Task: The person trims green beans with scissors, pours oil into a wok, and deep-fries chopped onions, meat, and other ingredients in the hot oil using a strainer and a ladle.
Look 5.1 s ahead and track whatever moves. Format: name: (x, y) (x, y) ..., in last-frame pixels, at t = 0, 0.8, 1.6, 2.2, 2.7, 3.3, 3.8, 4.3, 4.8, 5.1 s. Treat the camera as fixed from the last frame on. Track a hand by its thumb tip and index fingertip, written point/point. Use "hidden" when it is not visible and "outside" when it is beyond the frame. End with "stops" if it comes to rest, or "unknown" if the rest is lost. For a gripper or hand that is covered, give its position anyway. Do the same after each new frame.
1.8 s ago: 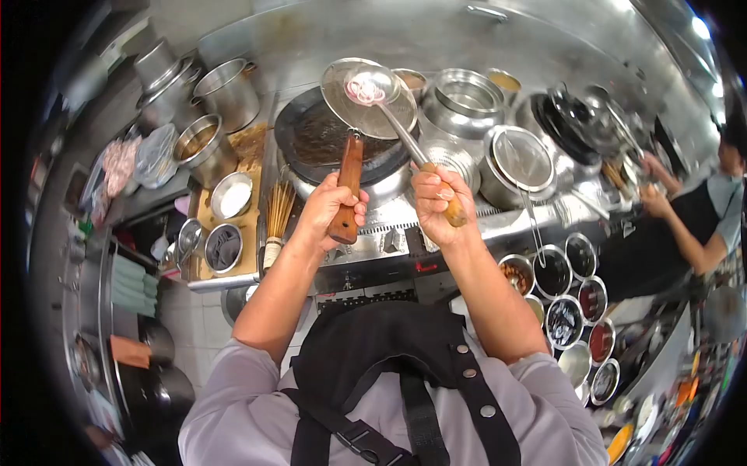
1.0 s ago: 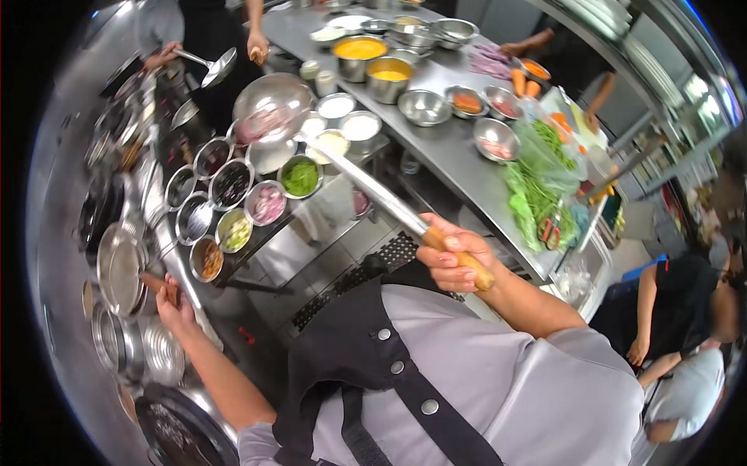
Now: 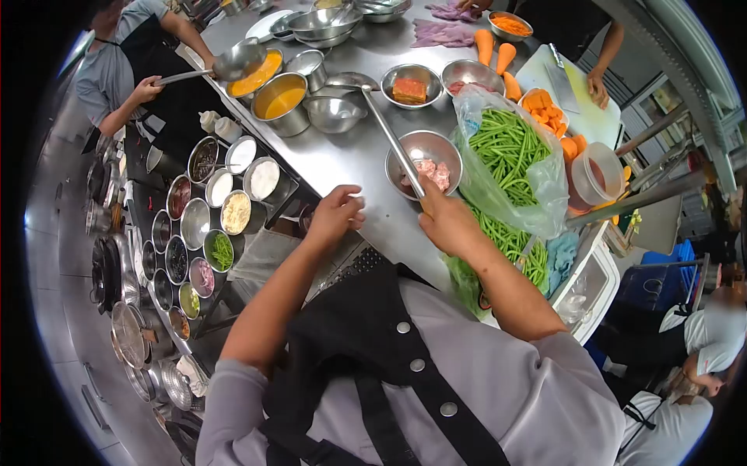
long steel ladle with wooden grip: (386, 126) (478, 79) (392, 66) (400, 77) (182, 277) (182, 407) (180, 436) stops
steel bowl for pale raw meat: (424, 165) (424, 165) (424, 165) (418, 180) (271, 271) outside outside outside outside outside
pale meat pieces: (431, 175) (431, 175) (431, 175) (420, 186) (279, 271) (262, 461) outside outside outside outside
steel bowl for orange food block: (411, 87) (411, 87) (399, 119) (383, 121) (383, 121) hidden hidden hidden hidden hidden
orange-red food block: (409, 90) (409, 90) (393, 120) (377, 124) (377, 124) hidden hidden hidden hidden hidden
chopped red onion pieces: (324, 117) (359, 64) (359, 64) (359, 64) hidden hidden hidden hidden hidden hidden
left hand: (360, 196)/(358, 189) (364, 108)/(362, 105) (377, 138)/(373, 123) (390, 188)/(382, 191) (263, 298)/(259, 304) outside outside outside outside outside
right hand: (425, 214)/(424, 176) (513, 208)/(498, 173) (447, 152)/(441, 118) (482, 190)/(473, 150) (401, 311)/(345, 274) (205, 372)/(190, 370) outside outside outside outside

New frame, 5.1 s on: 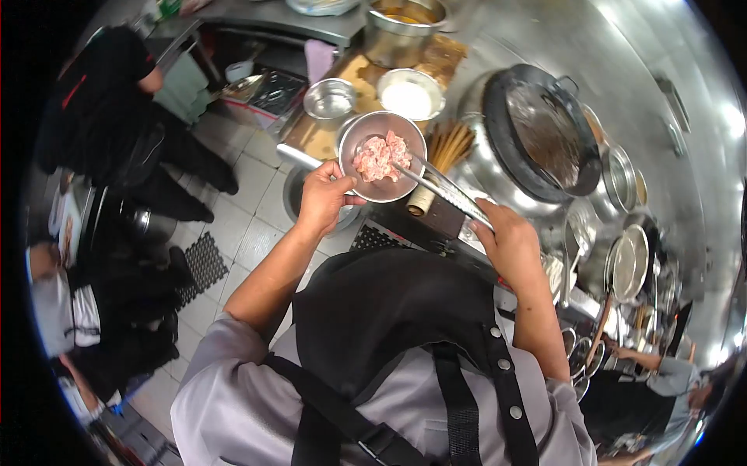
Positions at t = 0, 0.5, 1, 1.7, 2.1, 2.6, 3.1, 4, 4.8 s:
steel bowl for pale raw meat: (382, 156) (504, 164) (541, 178) (575, 183) (550, 179) (552, 179) (554, 183) (552, 183) (558, 181)
pale meat pieces: (381, 157) (497, 167) (533, 179) (558, 177) (536, 178) stops
metal tongs: (444, 191) (571, 198) (624, 187) (612, 214) (636, 192) (608, 170) (601, 177) (591, 160) (630, 191)
left hand: (354, 177)/(343, 180) (461, 169)/(455, 168) (499, 177)/(495, 173) (521, 176)/(515, 178) (506, 171)/(501, 171) (502, 174)/(492, 177) (504, 179)/(495, 179) (506, 174)/(499, 175) (512, 172)/(506, 172)
right hand: (476, 220)/(482, 198) (583, 233)/(588, 218) (626, 212)/(629, 201) (622, 235)/(626, 218) (639, 211)/(642, 201) (615, 186)/(618, 178) (612, 187)/(614, 183) (597, 175)/(600, 171) (635, 214)/(636, 203)

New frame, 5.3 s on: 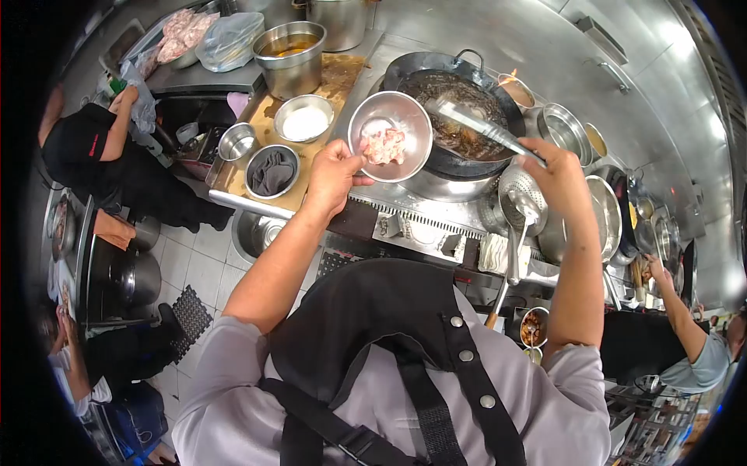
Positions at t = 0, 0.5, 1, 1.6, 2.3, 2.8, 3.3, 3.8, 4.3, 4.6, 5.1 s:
steel bowl for pale raw meat: (390, 136) (390, 141) (373, 135) (389, 147) (395, 136) (396, 147) (397, 134) (391, 139) (400, 126) (374, 140) (425, 225)
pale meat pieces: (383, 146) (386, 154) (378, 146) (379, 160) (383, 142) (471, 107) stops
metal tongs: (490, 132) (492, 115) (479, 113) (507, 111) (443, 150) (510, 135) (437, 163) (490, 145) (422, 151) (475, 139) (488, 280)
left hand: (365, 156)/(353, 159) (365, 155)/(354, 158) (352, 155)/(341, 159) (363, 159)/(353, 163) (366, 152)/(353, 156) (365, 162)/(365, 158) (367, 152)/(357, 155) (363, 155)/(356, 156) (370, 148)/(357, 154) (351, 162)/(344, 165) (391, 227)/(386, 224)
right hand: (522, 152)/(526, 139) (522, 141)/(523, 130) (505, 130)/(511, 116) (530, 129)/(531, 120) (482, 170)/(483, 152) (526, 152)/(531, 145) (481, 180)/(481, 163) (513, 160)/(519, 154) (465, 173)/(469, 156) (497, 156)/(502, 150) (474, 319)/(491, 310)

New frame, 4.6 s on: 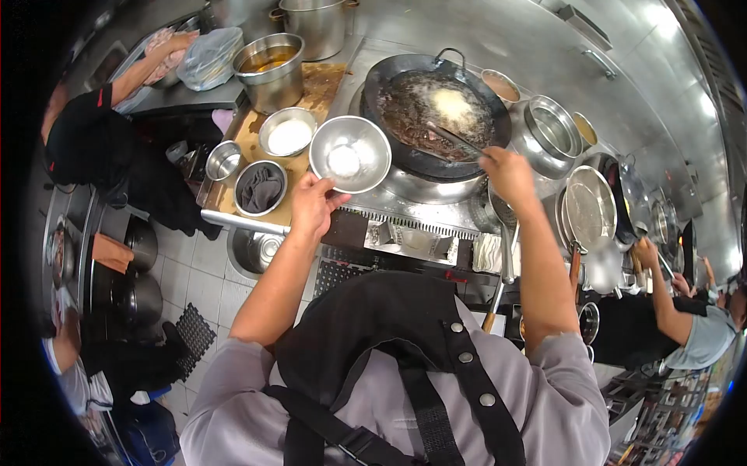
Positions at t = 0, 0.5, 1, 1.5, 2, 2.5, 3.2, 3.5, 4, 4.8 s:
wire mesh strainer with wooden handle: (588, 212) (588, 212) (588, 212) (588, 212) (588, 212) (588, 212) (588, 212) (588, 212) (589, 221) (468, 65)
steel bowl for pale raw meat: (350, 155) (406, 237) outside outside outside hidden hidden hidden hidden hidden
metal tongs: (458, 141) (479, 284) outside outside outside (434, 335) hidden hidden hidden hidden
left hand: (334, 175)/(326, 179) (378, 237)/(373, 235) (469, 423)/(476, 420) outside outside (437, 370)/(445, 361) (335, 217)/(354, 228) (548, 315)/(543, 319) (600, 296)/(597, 293) (468, 199)/(458, 159)
right hand: (481, 157)/(485, 150) (467, 323)/(483, 313) outside outside outside (429, 431)/(432, 422) (420, 365)/(423, 357) (463, 375)/(466, 367) (500, 377)/(500, 370) (477, 337)/(474, 333)

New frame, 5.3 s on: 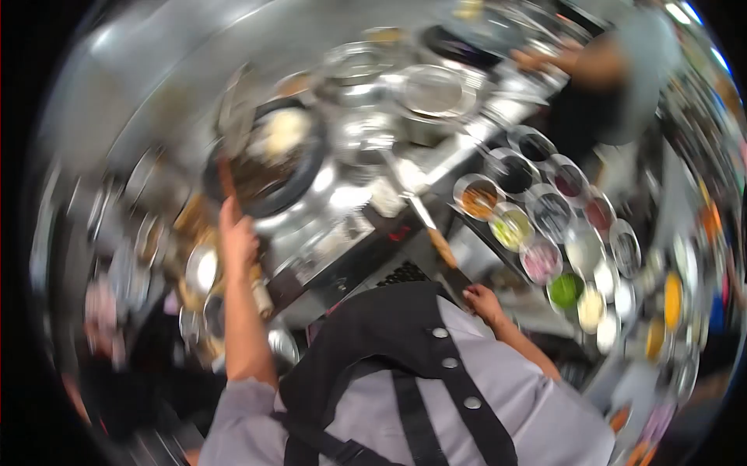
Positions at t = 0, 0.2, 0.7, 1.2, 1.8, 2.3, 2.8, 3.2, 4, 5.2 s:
wire mesh strainer with wooden handle: (236, 119) (257, 142) (261, 162) (261, 162) (261, 162) (261, 162) (249, 177) (231, 185) (248, 179) (238, 164)
long steel ladle with wooden grip: (409, 192) (409, 192) (409, 192) (409, 192) (409, 192) (409, 192) (409, 192) (409, 192) (409, 192) (361, 135)
orange-red food block: (617, 421) (617, 421) (617, 421) (617, 421) (606, 430) (570, 365) (436, 187) (272, 134) (259, 143) (259, 143)
steel bowl of red meat: (620, 463) (620, 463) (620, 463) (639, 433) (638, 399) (638, 399) hidden hidden hidden hidden
left hand: (249, 219)/(234, 198) (257, 237)/(249, 212) (288, 294)/(265, 268) (484, 329)/(492, 316) (462, 340)/(471, 328) (264, 268)/(252, 250) (219, 291)/(210, 265) (177, 292)/(170, 267) (225, 299)/(216, 279) (172, 255)/(171, 241)
right hand: (464, 291)/(465, 288) (485, 341)/(491, 335) (626, 445)/(629, 447) (636, 425)/(636, 423) (625, 423)/(628, 422) (633, 405)/(636, 404) (443, 194)/(449, 161) (277, 135)/(272, 119) (344, 304)/(341, 286) (413, 201)/(403, 181)

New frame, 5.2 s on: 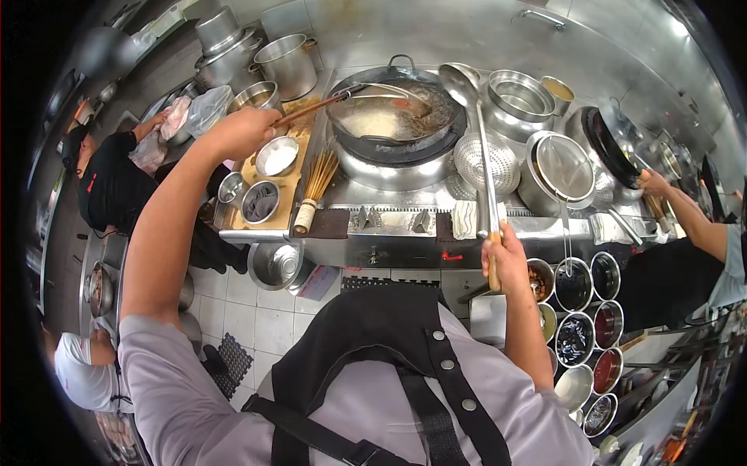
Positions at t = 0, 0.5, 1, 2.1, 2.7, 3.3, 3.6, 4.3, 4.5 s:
wire mesh strainer with wooden handle: (371, 103) (379, 95) (364, 105) (357, 104) (350, 106) (337, 90) (355, 104) stops
long steel ladle with wooden grip: (486, 157) (438, 148) (446, 123) (396, 115) (393, 122) (445, 132) (444, 138) (458, 141) (443, 121)
pale meat pieces: (376, 123) (403, 122) (389, 108) (357, 104) (350, 109) (335, 96) (357, 106) (365, 106) (369, 106)
left hand: (267, 128)/(274, 118) (309, 160)/(308, 144) (288, 166)/(307, 162) (285, 178)/(308, 163) (283, 175)/(303, 164) (319, 158)/(318, 149) (324, 147)/(326, 146) (317, 133)/(326, 136) (318, 137)/(328, 138)
right hand: (486, 242)/(490, 220) (426, 190)/(431, 182) (418, 213)/(434, 182) (393, 203)/(404, 167) (391, 187)/(400, 159) (428, 183)/(440, 161) (432, 202)/(447, 180) (446, 204)/(460, 181) (436, 171)/(446, 148)

